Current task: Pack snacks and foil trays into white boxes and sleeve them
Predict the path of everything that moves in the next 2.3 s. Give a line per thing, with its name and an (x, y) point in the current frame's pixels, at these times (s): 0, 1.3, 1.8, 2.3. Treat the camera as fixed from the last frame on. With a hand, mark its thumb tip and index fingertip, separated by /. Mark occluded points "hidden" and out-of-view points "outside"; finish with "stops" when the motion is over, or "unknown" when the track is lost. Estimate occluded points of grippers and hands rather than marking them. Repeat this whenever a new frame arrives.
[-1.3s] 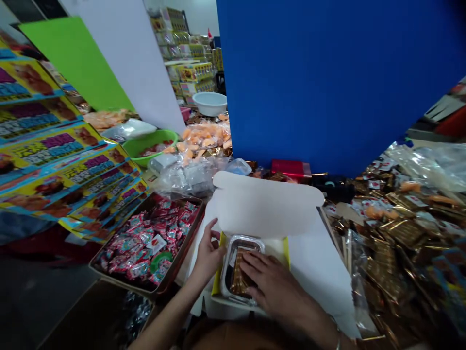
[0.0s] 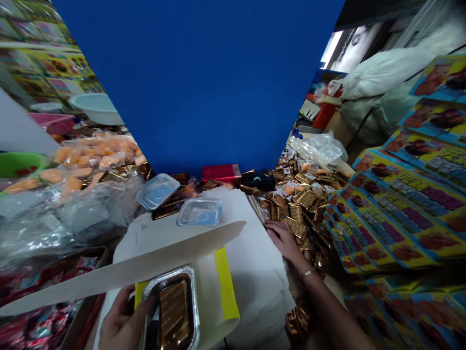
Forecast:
orange snack in clear wrapper: hidden hidden (278, 181) (282, 202)
right hand: (268, 231)/(263, 228) (265, 198)/(266, 199) (277, 178)/(277, 176) (309, 188)/(301, 184)

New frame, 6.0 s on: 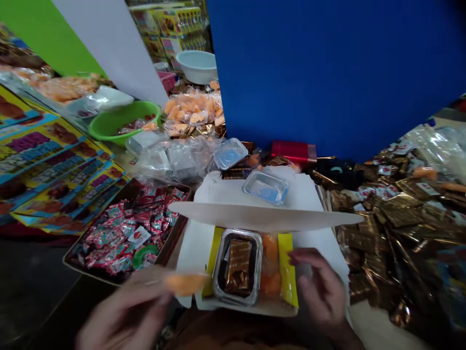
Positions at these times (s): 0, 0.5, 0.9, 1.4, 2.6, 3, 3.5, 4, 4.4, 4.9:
yellow printed snack box with white interior: (251, 261) (253, 254) (257, 253) (252, 243) (247, 245) (248, 249) (249, 245) (253, 247) (246, 245) (249, 239)
foil tray with gold packets: (238, 266) (241, 262) (242, 259) (242, 252) (236, 243) (233, 246) (237, 245) (238, 246) (234, 252) (236, 239)
orange snack in clear wrapper: (270, 249) (271, 249) (274, 249) (272, 240) (266, 236) (263, 238) (266, 237) hidden hidden hidden
orange snack in clear wrapper: (271, 283) (271, 282) (270, 282) (268, 276) (265, 272) (263, 273) (267, 270) (264, 269) (262, 268) hidden
orange drumstick-shaped snack in clear wrapper: (186, 283) (274, 262) (277, 265) (278, 264) (272, 252) (269, 253) (271, 253) (272, 243) (266, 247) (267, 250)
wrapped wooden sticks: hidden hidden hidden hidden (320, 239) (278, 228) (270, 244) (278, 265) (242, 246) (253, 237)
left hand: (166, 288)/(174, 283) (241, 271)/(245, 242) (238, 258)/(248, 237) (254, 286)/(263, 245) (238, 264)/(247, 226) (235, 261)/(252, 245) (229, 262)/(240, 234) (271, 272)/(271, 255) (231, 249)/(225, 258) (263, 271)/(265, 239)
right hand: (295, 275)/(291, 257) (274, 267)/(272, 253) (278, 280)/(271, 269) (327, 231)/(317, 227) (333, 243)/(319, 245) (297, 242)/(291, 244) (308, 258)/(296, 257) (299, 260)/(287, 254) (300, 243)/(292, 232) (279, 250)/(274, 250)

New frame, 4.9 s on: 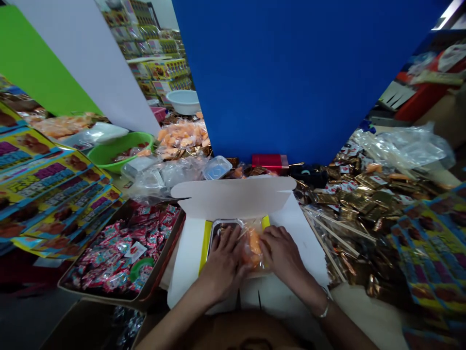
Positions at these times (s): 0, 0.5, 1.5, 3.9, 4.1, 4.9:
yellow printed snack box with white interior: (237, 238) (240, 234) (244, 246) (282, 298) (252, 284) (245, 252)
foil tray with gold packets: (226, 240) (229, 236) (225, 252) hidden hidden hidden
wrapped wooden sticks: (240, 236) (236, 241) (227, 252) hidden hidden hidden
left hand: (250, 265)/(251, 237) (273, 268)/(259, 230) (207, 229)/(214, 220) (231, 313)/(239, 252) (212, 274)/(218, 240) (214, 265)/(217, 247)
right hand: (263, 244)/(259, 245) (275, 208)/(276, 210) (269, 243)/(269, 222) (274, 319)/(259, 296) (323, 265)/(307, 266) (277, 267)/(275, 269)

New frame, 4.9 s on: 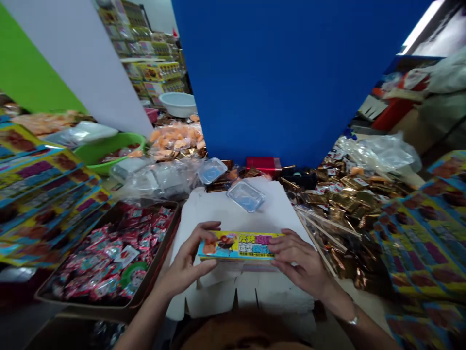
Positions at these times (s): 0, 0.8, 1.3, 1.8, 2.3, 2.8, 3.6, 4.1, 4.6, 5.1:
yellow printed snack box with white interior: (242, 251) (231, 252) (230, 251) stops
black tape dispenser: (299, 179) (299, 179) (298, 170) (282, 199) (280, 199) (282, 197) (281, 201) stops
strip of clear tape: hidden hidden hidden hidden hidden (301, 212) (294, 231) (274, 273) (231, 278) (235, 304)
left hand: (214, 262)/(216, 245) (227, 265)/(226, 244) unknown
right hand: (274, 262)/(273, 263) (301, 193)/(298, 187) (309, 178)/(310, 167) (289, 209)/(294, 204) (296, 201)/(298, 208) (300, 210)/(298, 219) (302, 240)/(299, 245) (280, 273)/(274, 268) (243, 284)/(248, 278) (246, 299)/(251, 297)

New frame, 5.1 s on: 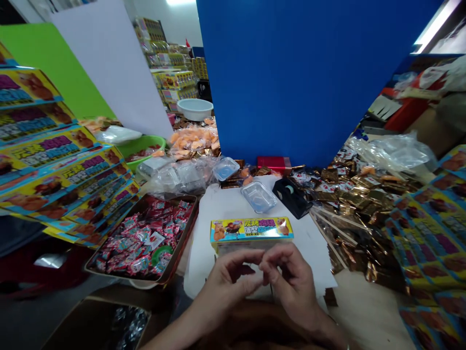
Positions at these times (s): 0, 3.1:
empty foil tray: (258, 197) (244, 224)
left hand: (266, 281)/(269, 260) (248, 227)/(252, 228)
right hand: (265, 267)/(269, 265) (323, 241)/(336, 211)

